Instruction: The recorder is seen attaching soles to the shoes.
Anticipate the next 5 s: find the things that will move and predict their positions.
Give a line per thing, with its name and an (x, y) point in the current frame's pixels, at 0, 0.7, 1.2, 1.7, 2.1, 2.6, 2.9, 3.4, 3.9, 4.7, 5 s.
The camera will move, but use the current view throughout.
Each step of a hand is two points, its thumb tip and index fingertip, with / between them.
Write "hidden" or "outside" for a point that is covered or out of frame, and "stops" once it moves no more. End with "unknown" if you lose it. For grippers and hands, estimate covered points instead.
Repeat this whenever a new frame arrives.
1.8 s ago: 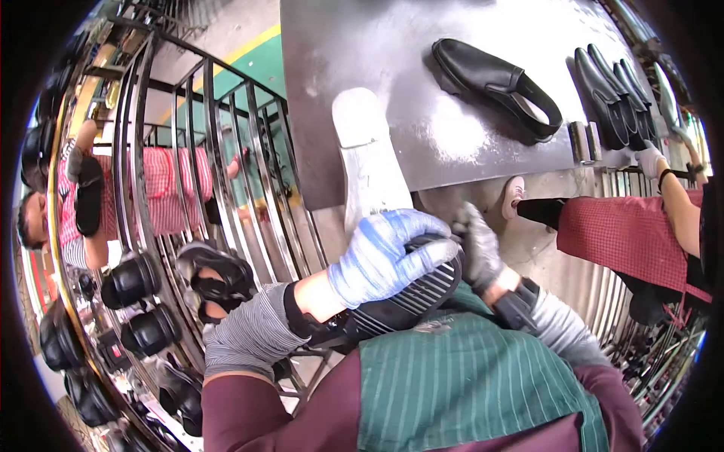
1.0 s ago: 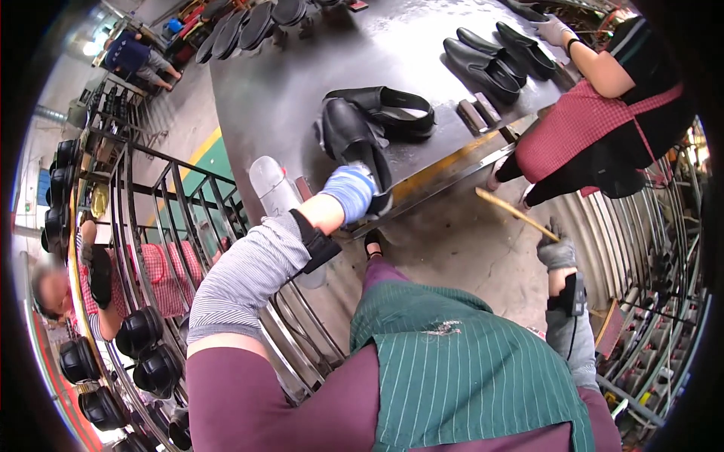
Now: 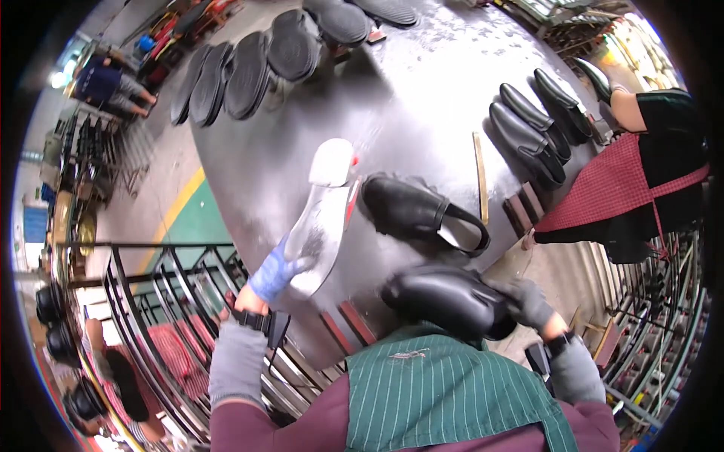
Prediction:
black leather loafer: (450, 302) (458, 168) (303, 272) (154, 373) (154, 378) (153, 384) stops
black leather loafer: (424, 214) (406, 205) (286, 308) (175, 398) (175, 405) (176, 413) stops
black leather loafer: (247, 75) (247, 75) (247, 75) (247, 75) (247, 75) (262, 92) (275, 198) (337, 353) (357, 378) (352, 366) (355, 373)
black leather loafer: (294, 45) (294, 45) (294, 45) (294, 45) (294, 45) (305, 60) (339, 145) (374, 227) stops
left hand: (318, 261)/(313, 224) (478, 202)/(476, 208) (330, 326)/(324, 318) (148, 392)/(141, 391) (239, 120)/(232, 127) (269, 125)/(276, 126) (280, 241)/(289, 231) (360, 383)/(361, 350) (286, 312)/(311, 298) (310, 346)/(312, 327) (314, 357)/(315, 335)
right hand: (505, 305)/(490, 284) (500, 165)/(492, 155) (458, 208)/(441, 181) (427, 220)/(418, 198) (339, 102)/(351, 105) (326, 70)/(333, 79) (376, 173)/(376, 173) (406, 306)/(402, 302) (297, 327)/(292, 312) (321, 336)/(338, 303) (327, 348)/(340, 313)

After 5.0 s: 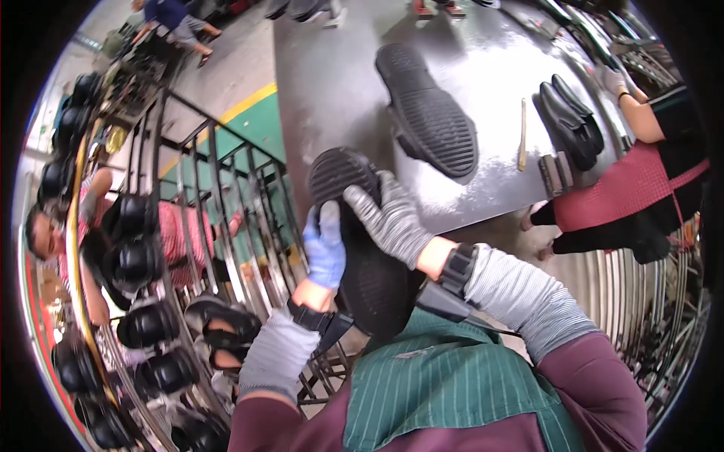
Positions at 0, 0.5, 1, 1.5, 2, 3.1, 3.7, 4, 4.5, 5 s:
black leather loafer: (364, 243) (368, 252) (452, 377) (513, 165) (514, 159) stops
black leather loafer: (428, 111) (428, 111) (428, 111) (428, 111) (433, 128) (336, 186) (358, 232) (358, 251) (447, 339) (473, 142)
silver shoe last on a stand: hidden hidden (378, 277) (368, 240) (345, 111) hidden hidden hidden hidden hidden
silver shoe last on a stand: hidden hidden hidden hidden hidden hidden hidden hidden (364, 257) (334, 173)
left hand: (329, 204)/(334, 197) (338, 208)/(343, 206) (439, 397)/(430, 367) (371, 280)/(363, 267) (314, 144)/(319, 137) (306, 102)/(310, 107) (326, 139)/(357, 146) (327, 153)/(355, 159) (413, 341)/(382, 297) (342, 207)/(333, 193)
right hand: (349, 193)/(370, 177) (363, 206)/(375, 193) (456, 368)/(443, 357) (499, 210)/(504, 203) (450, 167)/(457, 143) (355, 229)/(353, 220) (328, 162)/(325, 159) (329, 174)/(328, 161) (443, 304)/(441, 300) (467, 199)/(476, 197)

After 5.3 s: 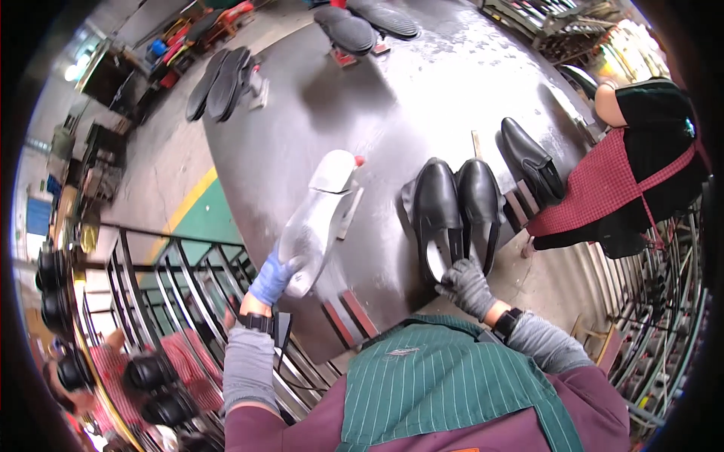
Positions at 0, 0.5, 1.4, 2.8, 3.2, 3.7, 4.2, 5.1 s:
black leather loafer: (478, 212) (478, 212) (110, 293) hidden hidden (113, 283) stops
black leather loafer: (436, 218) (442, 225) (105, 348) hidden hidden (125, 325) stops
black leather loafer: (345, 29) (345, 29) (345, 29) (350, 56) (329, 164) (326, 300) (351, 340) (359, 357)
black loafer with tan insole: (385, 17) (385, 17) (385, 17) (391, 41) (401, 122) (401, 187) (409, 187) (409, 187)
left hand: (308, 257)/(305, 231) (460, 172)/(452, 167) (121, 294)/(123, 291) (341, 77)/(345, 82) (310, 211)/(320, 211) (340, 347)/(345, 332) (307, 309)/(314, 294) (316, 318)/(300, 296)
right hand: (439, 287)/(448, 282) (482, 260)/(502, 241) (469, 234)/(465, 209) (395, 64)/(399, 72) (427, 152)/(414, 162) (429, 220)/(420, 225) (323, 311)/(316, 282) (320, 328)/(324, 290)

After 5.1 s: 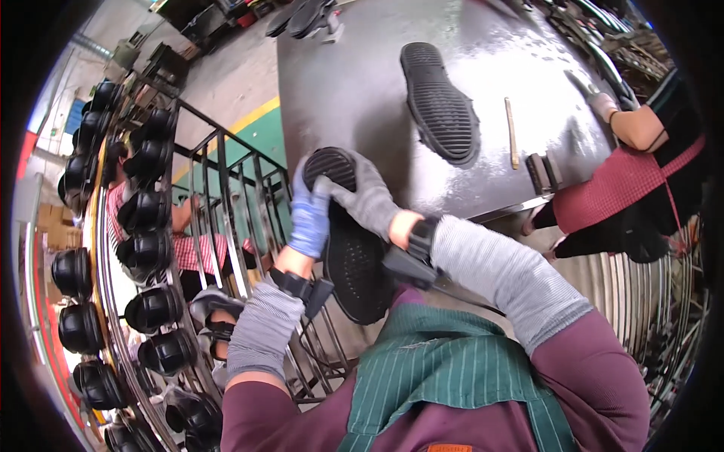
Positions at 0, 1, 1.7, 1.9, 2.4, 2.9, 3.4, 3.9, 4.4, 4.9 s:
flat wooden stick: (511, 132) (511, 132) (511, 132) (511, 132) (539, 131) (367, 123) hidden hidden hidden hidden
black leather loafer: (348, 235) (342, 224) (342, 231) (344, 221) (351, 242) (363, 245) (353, 228) stops
left hand: (323, 182)/(315, 166) (326, 202)/(322, 196) (312, 214)/(314, 206) (292, 157)/(299, 150) (327, 172)/(337, 169) (349, 175)/(351, 170) (310, 122)/(309, 115) (330, 155)/(335, 141) (340, 116)/(349, 115) (360, 134)/(356, 127)
right hand: (323, 190)/(339, 159) (338, 200)/(356, 188) (385, 211)/(388, 194) (516, 156)/(527, 154) (567, 146)/(569, 141) (358, 64)/(352, 72) (322, 122)/(320, 136) (332, 124)/(331, 141) (339, 135)/(334, 133) (329, 139)/(321, 137)

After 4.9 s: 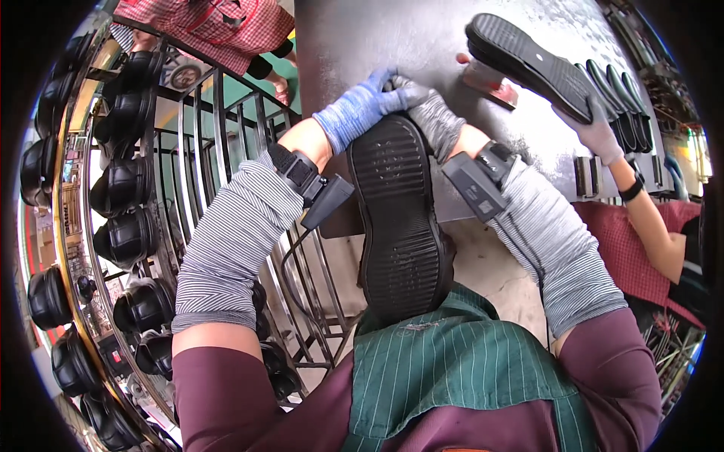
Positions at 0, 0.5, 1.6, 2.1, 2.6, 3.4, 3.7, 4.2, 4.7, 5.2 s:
flat wooden stick: hidden hidden hidden hidden hidden hidden hidden (575, 355) (553, 355) (588, 213)
black leather loafer: (398, 217) (400, 216) (401, 223) (397, 220) (402, 218) (395, 216) (415, 326) (525, 290) (562, 107) (532, 136)
left hand: (423, 97)/(410, 83) (437, 91)/(434, 73) (390, 120)/(377, 112) (386, 118)/(372, 112) (418, 110)/(396, 121) (429, 100)/(429, 84) (486, 310)/(489, 272) (571, 362)/(570, 339) (579, 188)/(580, 167) (370, 241)/(342, 209)
right hand: (377, 94)/(364, 89) (381, 76)/(372, 77) (386, 59)/(382, 74) (372, 79)/(363, 86) (399, 67)/(399, 78) (390, 107)/(377, 99) (478, 285)/(466, 289) (634, 357)/(630, 357) (603, 361)/(600, 357) (594, 241)/(601, 238)

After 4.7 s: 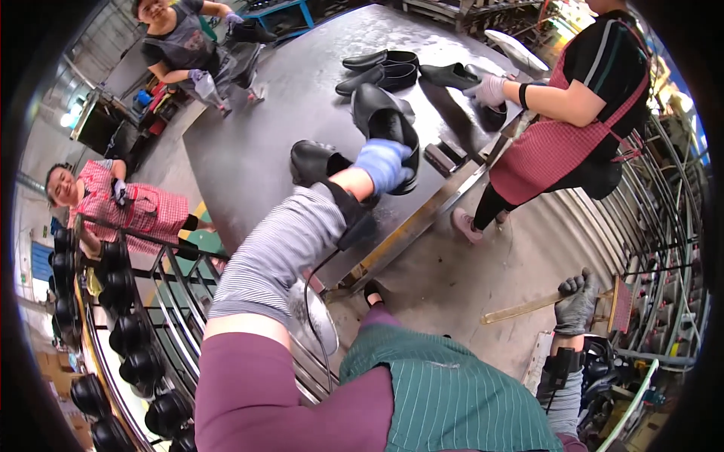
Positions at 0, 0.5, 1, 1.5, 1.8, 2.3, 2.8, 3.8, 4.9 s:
flat wooden stick: (523, 308) (475, 181) (380, 137) stops
black leather loafer: (385, 130) (390, 167) (390, 167) (402, 191) (393, 192) (404, 182) (393, 173) (208, 333) hidden
black loafer with tan insole: (319, 164) (319, 164) (319, 164) (319, 164) (319, 164) (346, 173) (343, 190) hidden hidden
silver shoe last on a stand: (312, 316) (312, 316) (261, 248) (291, 142) (350, 83) (369, 75) (369, 75) hidden hidden
silver shoe last on a stand: hidden hidden hidden hidden hidden hidden hidden (216, 87) (240, 96)
left hand: (410, 175)/(405, 160) (286, 309)/(263, 297) (275, 296)/(277, 289) (283, 182)/(292, 171) (340, 108)/(333, 108) (376, 195)/(365, 196) (380, 182)/(375, 199) (210, 348)/(200, 353) (209, 185)/(193, 186)
right hand: (590, 269)/(584, 269) (501, 195)/(507, 187) (383, 201)/(390, 171) (372, 246)/(389, 235) (378, 228)/(394, 203) (416, 167)/(417, 162) (403, 184)/(401, 173) (349, 191)/(339, 172) (296, 104)/(302, 74)

